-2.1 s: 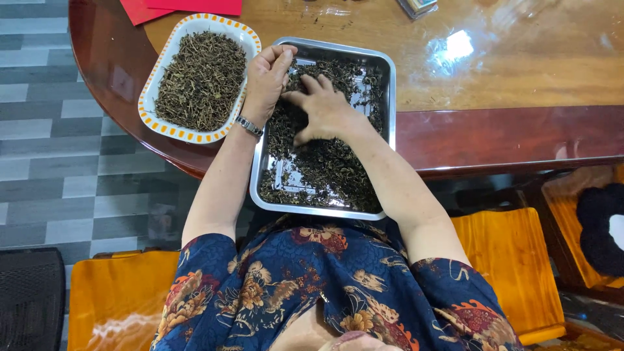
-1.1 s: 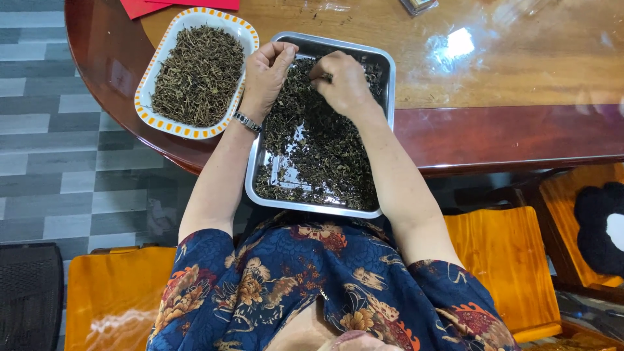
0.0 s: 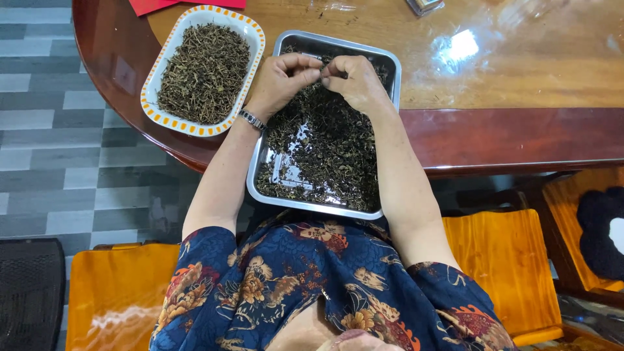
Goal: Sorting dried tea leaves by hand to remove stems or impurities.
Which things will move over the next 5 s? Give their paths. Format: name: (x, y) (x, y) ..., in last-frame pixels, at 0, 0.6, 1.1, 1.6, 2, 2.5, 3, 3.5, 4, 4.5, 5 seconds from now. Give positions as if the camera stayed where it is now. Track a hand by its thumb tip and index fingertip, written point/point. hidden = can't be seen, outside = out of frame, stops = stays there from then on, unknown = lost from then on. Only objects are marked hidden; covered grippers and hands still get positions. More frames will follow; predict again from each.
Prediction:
left hand: (320, 74)/(321, 65) (316, 69)/(309, 66) (309, 61)/(301, 67) (327, 88)/(330, 72) (317, 69)/(313, 69) (303, 52)/(300, 53) (324, 81)/(326, 64) (306, 54)/(301, 61) (296, 44)/(289, 50) (302, 47)/(294, 52) (302, 47)/(294, 54)
right hand: (320, 82)/(322, 82) (318, 123)/(331, 122) (323, 92)/(323, 96) (324, 81)/(327, 88) (317, 88)/(313, 88) (305, 113)/(308, 120) (325, 80)/(323, 76) (342, 135)/(356, 80) (334, 81)/(331, 58) (352, 195)/(334, 158) (330, 116)/(328, 107)

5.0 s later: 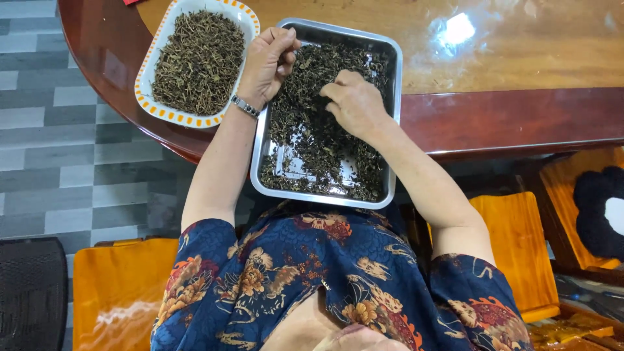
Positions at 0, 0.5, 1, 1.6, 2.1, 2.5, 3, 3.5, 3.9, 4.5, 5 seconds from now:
left hand: (294, 34)/(287, 41) (302, 42)/(299, 43) (322, 68)/(325, 54) (324, 70)/(322, 63) (312, 55)/(307, 65) (300, 45)/(298, 54) (301, 45)/(293, 47) (297, 46)/(305, 40) (324, 79)/(323, 66) (296, 36)/(288, 51) (294, 34)/(285, 43)
right hand: (325, 104)/(324, 95) (338, 65)/(334, 69) (320, 65)/(321, 71) (336, 47)/(317, 67) (339, 50)/(335, 48) (336, 93)/(323, 82) (341, 69)/(341, 67) (324, 90)/(326, 88) (320, 73)/(324, 75) (355, 164)/(349, 96) (328, 55)/(328, 49)

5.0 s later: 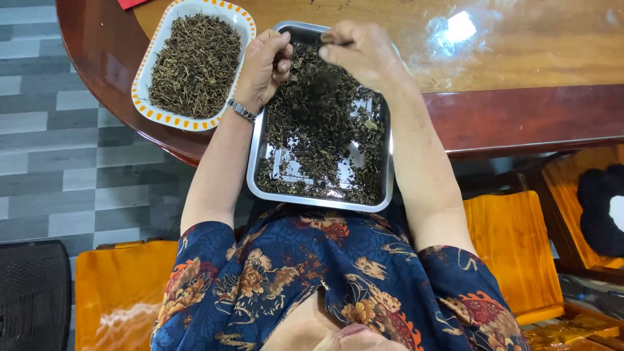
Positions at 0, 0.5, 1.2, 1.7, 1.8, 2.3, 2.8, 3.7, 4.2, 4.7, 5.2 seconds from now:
left hand: (290, 35)/(281, 43) (291, 37)/(286, 41) (287, 34)/(290, 33) (295, 38)/(300, 40) (301, 45)/(307, 49) (313, 67)/(310, 75) (294, 40)/(303, 47) (289, 38)/(302, 40) (293, 40)/(293, 49) (284, 49)/(294, 51) (255, 17)/(266, 17)
right hand: (324, 55)/(324, 49) (346, 62)/(341, 62) (297, 110)/(309, 109) (310, 73)/(310, 76) (319, 66)/(315, 70) (311, 60)/(304, 60) (305, 83)/(303, 82) (314, 88)/(315, 91) (319, 111)/(318, 111) (351, 109)/(349, 115) (334, 191)/(343, 188)

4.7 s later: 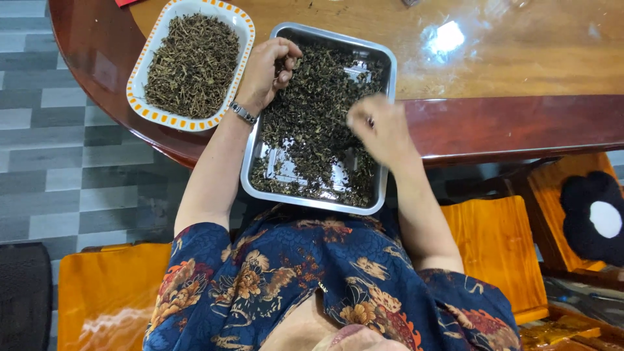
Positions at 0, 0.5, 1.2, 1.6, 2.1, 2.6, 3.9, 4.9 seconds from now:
steel tray of dried tea leaves: (320, 117) (325, 115) (328, 110) (329, 113) (331, 111) (333, 113) (336, 112) (329, 115)
left hand: (287, 53)/(297, 55) (259, 21)/(270, 20) (237, 27)/(234, 41) (299, 114)/(305, 50) (307, 92)/(319, 63) (305, 131)/(307, 79) (329, 83)/(320, 87) (299, 43)/(306, 54)
right hand: (352, 113)/(350, 120) (335, 194)/(343, 190) (354, 197)/(359, 190) (357, 202)/(362, 192) (358, 201)/(363, 191) (359, 202)/(365, 191) (361, 198)/(367, 190) (347, 137)/(343, 99)

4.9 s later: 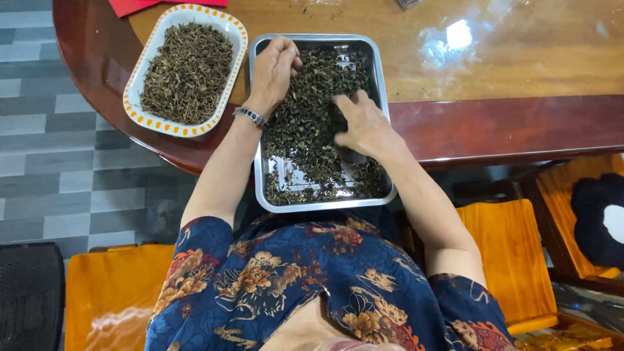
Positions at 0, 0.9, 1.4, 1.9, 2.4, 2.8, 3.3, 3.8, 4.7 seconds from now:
left hand: (290, 48)/(298, 59) (282, 35)/(289, 41) (292, 42)/(288, 45) (284, 38)/(286, 47) (280, 35)/(282, 42) (295, 46)/(293, 49) (297, 49)/(295, 49) (322, 82)/(326, 68) (305, 53)/(294, 61)
right hand: (340, 140)/(335, 103) (268, 150)/(269, 96) (321, 81)/(312, 73) (343, 90)/(339, 91) (290, 82)/(292, 87) (328, 78)/(324, 78) (340, 123)/(338, 119) (325, 83)/(326, 85) (327, 106)/(330, 107)

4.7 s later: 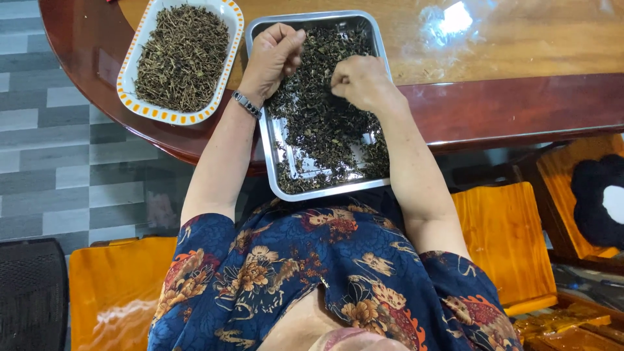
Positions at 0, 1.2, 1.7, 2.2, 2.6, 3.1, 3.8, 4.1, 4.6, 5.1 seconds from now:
left hand: (306, 34)/(294, 43) (302, 29)/(294, 39) (302, 44)/(307, 37) (307, 43)/(310, 38) (325, 61)/(324, 55) (294, 21)/(289, 34) (304, 31)/(302, 35) (290, 18)/(288, 23) (266, 9)/(266, 8) (271, 10)/(270, 12)
right hand: (329, 91)/(333, 91) (331, 76)/(333, 73) (343, 59)/(338, 59) (331, 61)/(330, 64) (321, 62)/(327, 70) (337, 45)/(347, 65) (328, 85)/(327, 77) (329, 70)/(326, 64) (268, 118)/(263, 52) (301, 117)/(292, 77)

